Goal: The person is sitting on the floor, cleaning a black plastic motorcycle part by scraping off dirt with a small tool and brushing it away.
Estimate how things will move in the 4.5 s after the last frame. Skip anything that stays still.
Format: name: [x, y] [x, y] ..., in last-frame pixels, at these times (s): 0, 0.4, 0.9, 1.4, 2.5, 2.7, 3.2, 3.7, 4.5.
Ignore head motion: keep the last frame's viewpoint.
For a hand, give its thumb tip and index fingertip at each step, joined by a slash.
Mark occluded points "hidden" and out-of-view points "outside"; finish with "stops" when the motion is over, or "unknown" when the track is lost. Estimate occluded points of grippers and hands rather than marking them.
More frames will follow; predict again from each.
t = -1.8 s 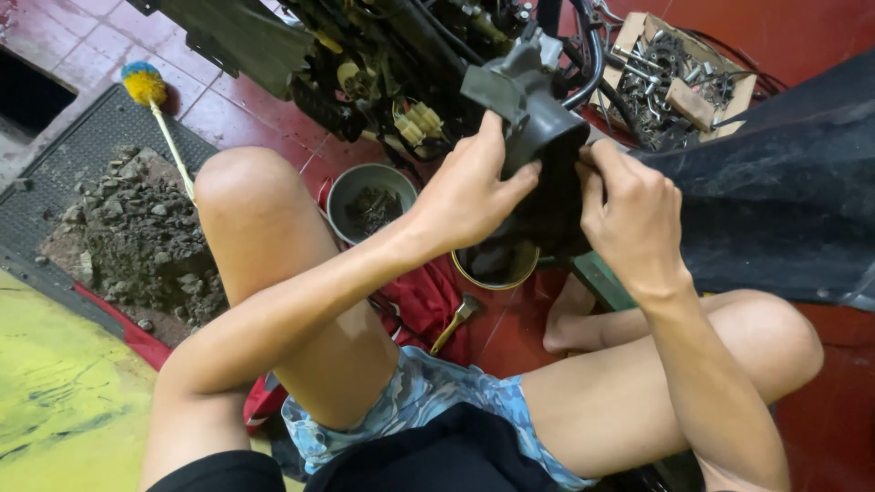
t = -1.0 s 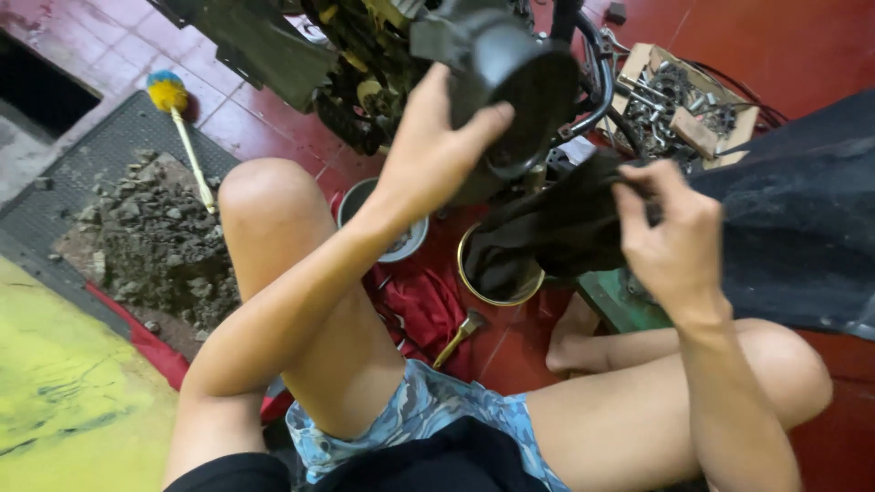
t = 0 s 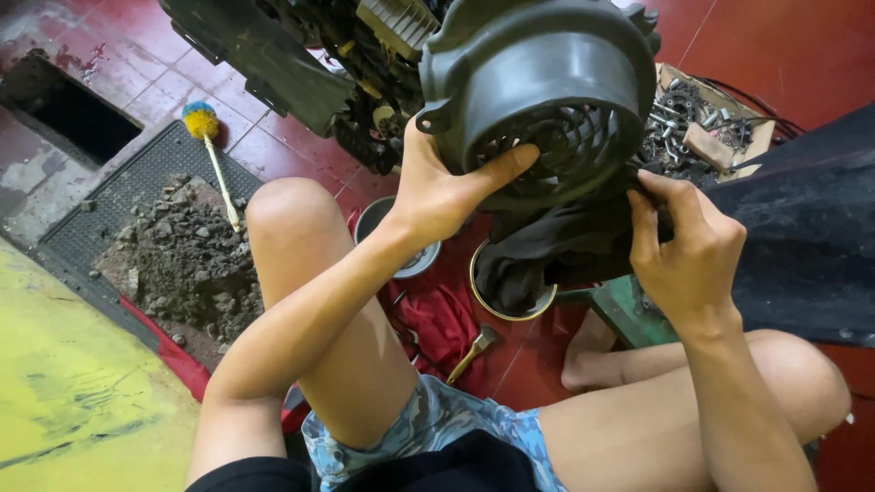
black plastic fan cover: [539, 98] [542, 96] [554, 100] [572, 131] [586, 122] [556, 104] [548, 118] [543, 132] [554, 116]
black cloth rag: [563, 243] [558, 246] [561, 238] [567, 253] [557, 251] [552, 237] [550, 234] [542, 251] [545, 238]
left hand: [526, 158]/[514, 112] [529, 165]/[510, 120] [522, 184]/[516, 149] [531, 204]/[528, 185] [563, 182]/[548, 174] [536, 162]/[533, 117] [536, 176]/[531, 131] [529, 196]/[530, 149] [534, 175]/[529, 137]
right hand: [643, 193]/[649, 178] [631, 202]/[631, 182] [629, 207]/[629, 195] [622, 215]/[632, 215] [596, 203]/[593, 197] [605, 208]/[612, 193] [603, 201]/[596, 185] [582, 216]/[577, 211] [588, 213]/[581, 206]

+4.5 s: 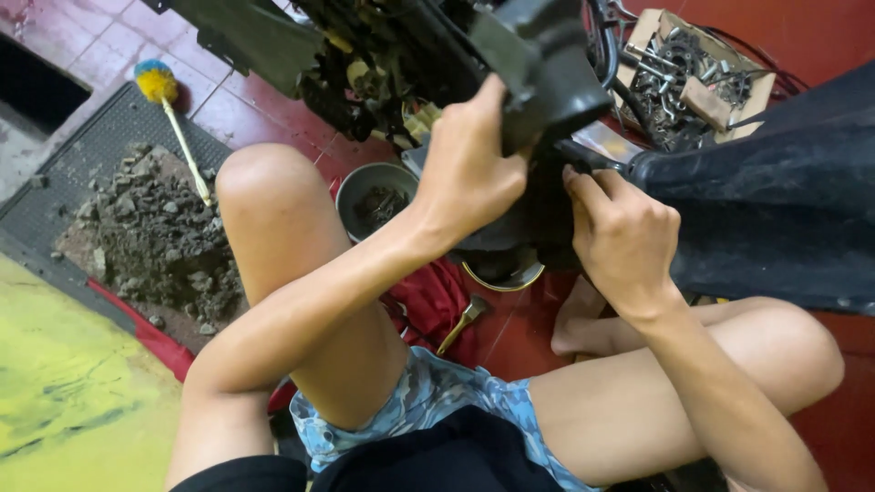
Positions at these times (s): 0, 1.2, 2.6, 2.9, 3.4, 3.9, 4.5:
black plastic fan cover: [544, 75] [554, 87] [552, 85] [560, 92] [516, 59] [527, 66] [555, 73]
black cloth rag: [536, 212] [543, 220] [535, 222] [544, 222] [561, 197] [541, 220] [538, 223]
left hand: [523, 144]/[516, 101] [528, 162]/[536, 112] [539, 153]/[531, 108] [539, 150]/[530, 135] [518, 86]/[485, 55] [497, 105]/[466, 83] [539, 168]/[506, 124]
right hand: [582, 184]/[574, 176] [576, 185]/[559, 178] [568, 208]/[559, 191] [573, 177]/[566, 190] [626, 170]/[629, 151] [622, 191]/[619, 190] [605, 198]/[603, 194]

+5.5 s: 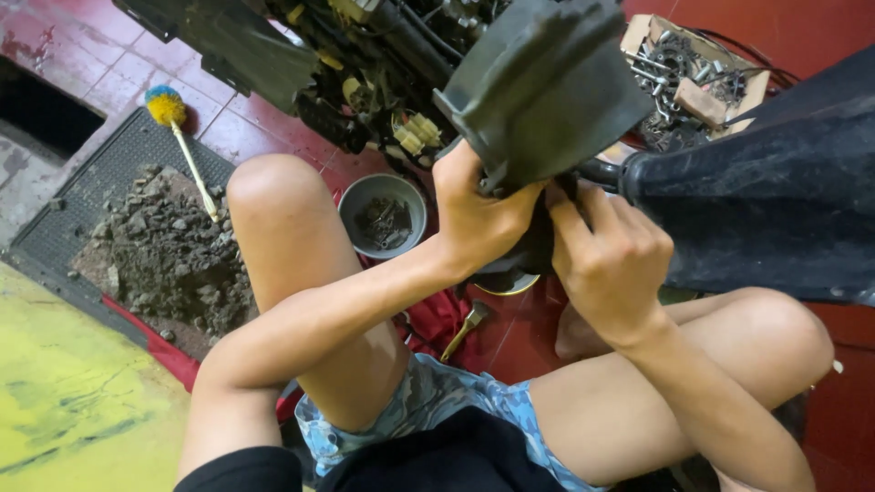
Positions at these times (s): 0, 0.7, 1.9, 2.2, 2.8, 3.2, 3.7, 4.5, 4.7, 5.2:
black plastic fan cover: [547, 93] [507, 69] [521, 107] [515, 100] [537, 114] [597, 124] [538, 122] [521, 108] [535, 117] [542, 120]
black cloth rag: [530, 246] [527, 227] [573, 225] [568, 227] [562, 250] [514, 236] [543, 210] [591, 216] [588, 222] [553, 227]
left hand: [536, 169]/[523, 152] [492, 87]/[487, 80] [483, 97]/[496, 89] [490, 98]/[502, 77] [455, 88]/[485, 65] [469, 62]/[492, 50] [514, 144]/[503, 25] [452, 167]/outside [458, 193]/[438, 12] [506, 198]/[484, 44]
right hand: [562, 202]/[558, 185] [589, 196]/[584, 187] [655, 177]/[655, 165] [651, 178]/[657, 164] [671, 197]/[621, 158] [552, 229]/[580, 237] [535, 235]/[539, 217] [637, 185]/[654, 157] [619, 192]/[625, 169] [609, 190]/[599, 180]

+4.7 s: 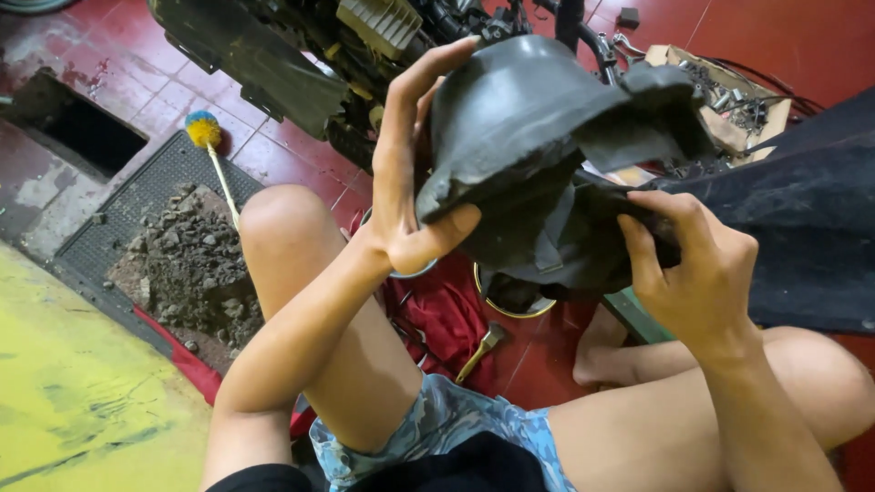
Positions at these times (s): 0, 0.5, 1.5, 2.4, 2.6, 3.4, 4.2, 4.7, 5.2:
black plastic fan cover: [547, 148] [554, 150] [568, 149] [607, 184] [609, 192] [466, 111] [516, 104] [611, 164] [613, 163]
black cloth rag: [602, 246] [567, 250] [540, 268] [569, 280] [579, 266] [619, 207] [559, 272] [571, 281] [572, 289]
left hand: [472, 217]/[457, 51] [519, 223]/[500, 80] [543, 217]/[553, 102] [554, 275]/[554, 163] [551, 286]/[555, 175] [462, 179]/[396, 52] [504, 194]/[459, 74] [553, 255]/[543, 154] [547, 262]/[532, 157]
right hand: [634, 217]/[639, 196] [623, 216]/[613, 205] [572, 240]/[560, 221] [590, 254]/[583, 242] [584, 262]/[581, 251] [686, 184]/[710, 161] [621, 224]/[664, 177] [603, 232]/[599, 214] [600, 237]/[595, 212]

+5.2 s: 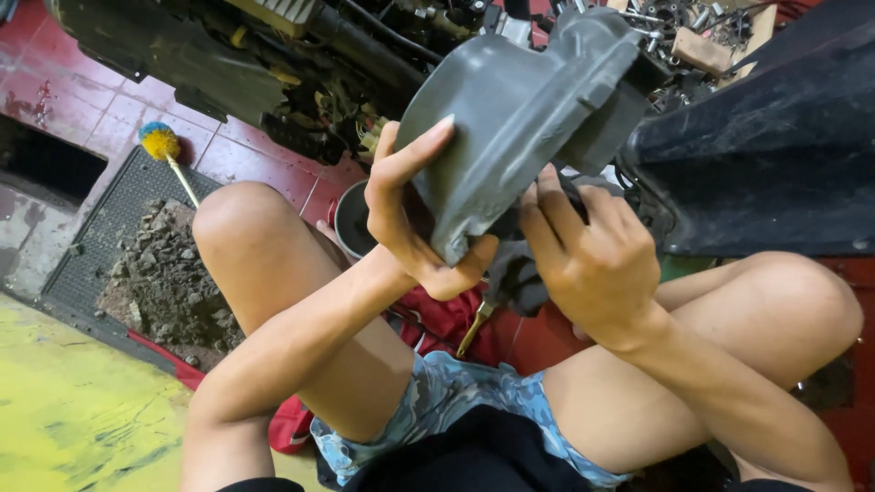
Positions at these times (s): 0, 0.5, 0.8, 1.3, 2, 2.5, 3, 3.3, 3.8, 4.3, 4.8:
black plastic fan cover: [526, 130] [520, 128] [526, 133] [532, 132] [509, 137] [505, 132] [513, 135] [526, 150] [524, 136] [402, 87] [460, 120]
black cloth rag: [520, 267] [514, 268] [510, 271] [507, 276] [495, 279] [492, 281] [497, 284] [502, 290] [503, 285] [533, 233] [530, 258]
left hand: [482, 245]/[436, 139] [498, 220]/[481, 95] [502, 217]/[493, 104] [518, 213]/[508, 101] [504, 203]/[485, 100] [501, 206]/[463, 97] [509, 204]/[478, 106] [513, 238]/[480, 129] [508, 221]/[475, 111] [389, 151]/[306, 45] [387, 234]/[342, 94]
right hand: [540, 207]/[529, 182] [534, 209]/[524, 192] [537, 214]/[525, 193] [544, 215]/[534, 194] [528, 216]/[515, 194] [516, 212]/[509, 198] [528, 210]/[526, 190] [515, 220]/[534, 222] [520, 208]/[526, 197] [565, 169]/[577, 154] [585, 186]/[605, 182]

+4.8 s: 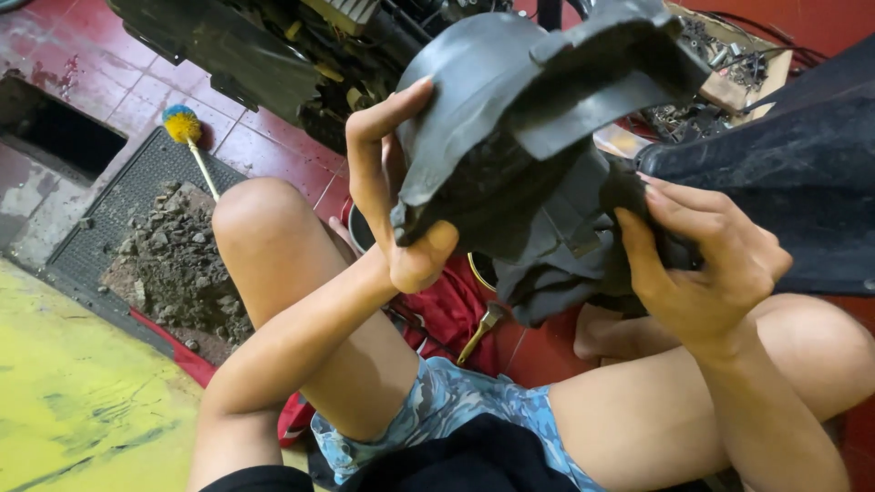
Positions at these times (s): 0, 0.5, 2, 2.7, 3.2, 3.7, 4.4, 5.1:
black plastic fan cover: [533, 130] [516, 133] [532, 143] [572, 176] [594, 188] [551, 138] [555, 158] [530, 148]
black cloth rag: [567, 271] [564, 273] [553, 283] [547, 299] [537, 315] [540, 270] [532, 295] [540, 282]
left hand: [448, 234]/[417, 93] [433, 233]/[406, 91] [444, 243]/[419, 104] [501, 286]/[478, 156] [536, 286]/[525, 169] [516, 216]/[501, 102] [545, 224]/[526, 118] [525, 200]/[510, 110]
right hand: [629, 205]/[653, 203] [624, 209]/[650, 213] [615, 223]/[632, 278] [584, 239]/[586, 249] [567, 258]/[573, 261] [593, 211]/[591, 214] [573, 230]/[566, 218] [577, 234]/[575, 216]

